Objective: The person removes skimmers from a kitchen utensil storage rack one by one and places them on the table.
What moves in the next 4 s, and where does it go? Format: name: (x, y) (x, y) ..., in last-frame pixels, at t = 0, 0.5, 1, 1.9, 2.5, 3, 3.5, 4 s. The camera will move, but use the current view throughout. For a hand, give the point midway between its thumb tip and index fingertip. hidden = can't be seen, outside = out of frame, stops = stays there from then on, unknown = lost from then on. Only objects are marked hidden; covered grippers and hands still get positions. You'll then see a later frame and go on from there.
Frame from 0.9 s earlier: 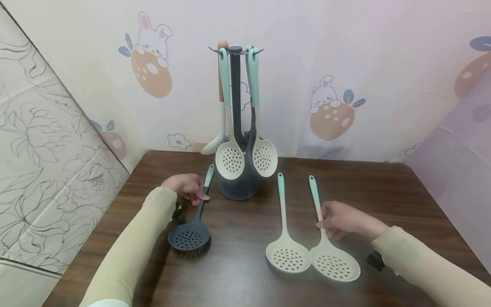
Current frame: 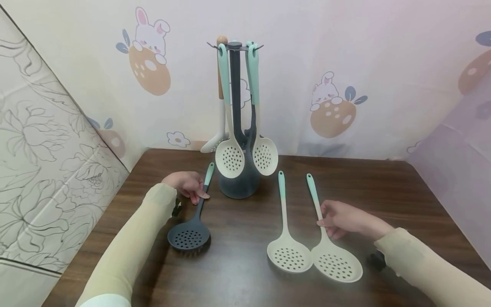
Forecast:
left hand: (211, 198) (211, 198) (208, 194) (208, 146) (224, 132) (237, 127) (240, 131) (240, 138)

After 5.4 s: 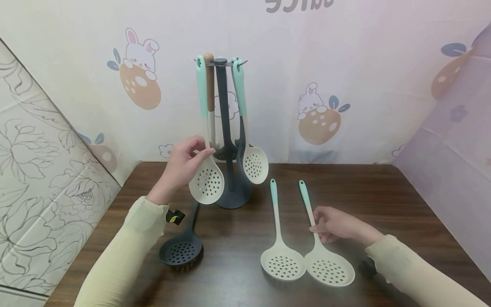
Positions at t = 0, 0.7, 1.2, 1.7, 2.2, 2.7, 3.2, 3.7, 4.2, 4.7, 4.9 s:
cream skimmer with mint handle: (207, 149) (199, 149) (188, 158) (173, 167) (165, 187) (163, 202) (165, 211) (164, 214) (161, 219) stops
left hand: (218, 150) (210, 151) (198, 157) (184, 168) (175, 184) (174, 198) (174, 209) (174, 214) (172, 219) stops

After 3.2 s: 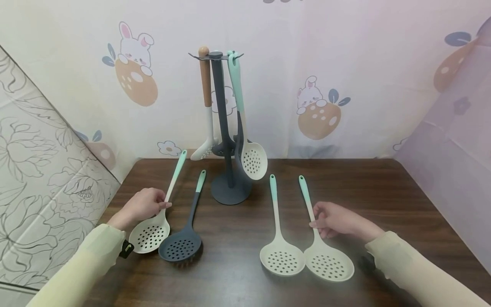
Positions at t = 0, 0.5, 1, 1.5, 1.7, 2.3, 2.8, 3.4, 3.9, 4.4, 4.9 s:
cream skimmer with mint handle: (164, 208) (163, 211) (160, 217) stops
left hand: (173, 206) (173, 211) (171, 216) stops
right hand: (319, 224) (320, 223) (319, 224) (319, 223) (319, 224) (319, 223) (319, 222) (319, 223) (314, 205) (292, 166) (277, 149)

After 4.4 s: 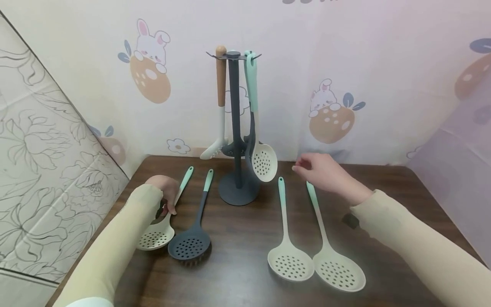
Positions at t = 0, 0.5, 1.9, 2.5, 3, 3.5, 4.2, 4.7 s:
cream skimmer with mint handle: (257, 139) (257, 139) (256, 138) (259, 140) (262, 139) (265, 139) (274, 137) (288, 142)
right hand: (304, 170) (289, 151) (262, 133) (264, 134) (266, 134) (269, 133) (278, 134) (293, 138)

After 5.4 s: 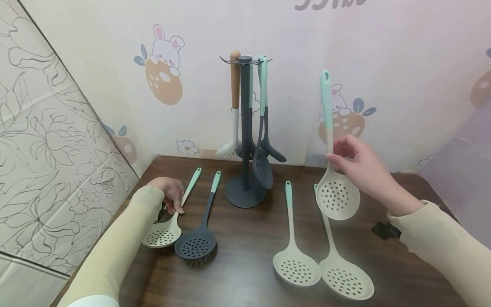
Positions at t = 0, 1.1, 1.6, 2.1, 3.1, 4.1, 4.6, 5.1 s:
cream skimmer with mint handle: (331, 159) (365, 207) (365, 234) (372, 242) (375, 253) (378, 254) stops
right hand: (337, 153) (370, 192) (366, 219) (373, 226) (375, 238) (377, 243) stops

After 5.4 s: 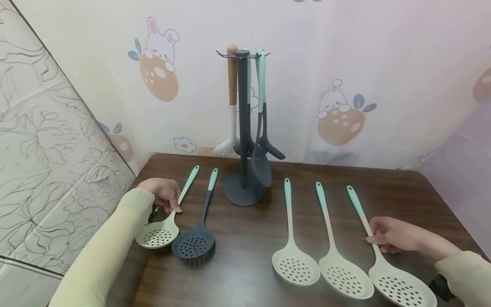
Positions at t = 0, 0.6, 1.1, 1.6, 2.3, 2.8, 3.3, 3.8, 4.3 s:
white skimmer with wooden handle: (233, 113) (233, 113) (233, 113) (233, 113) (233, 113) (234, 114) (227, 116) stops
left hand: (183, 210) (188, 194) (198, 174) (219, 144) (243, 119) (245, 116) (238, 119) stops

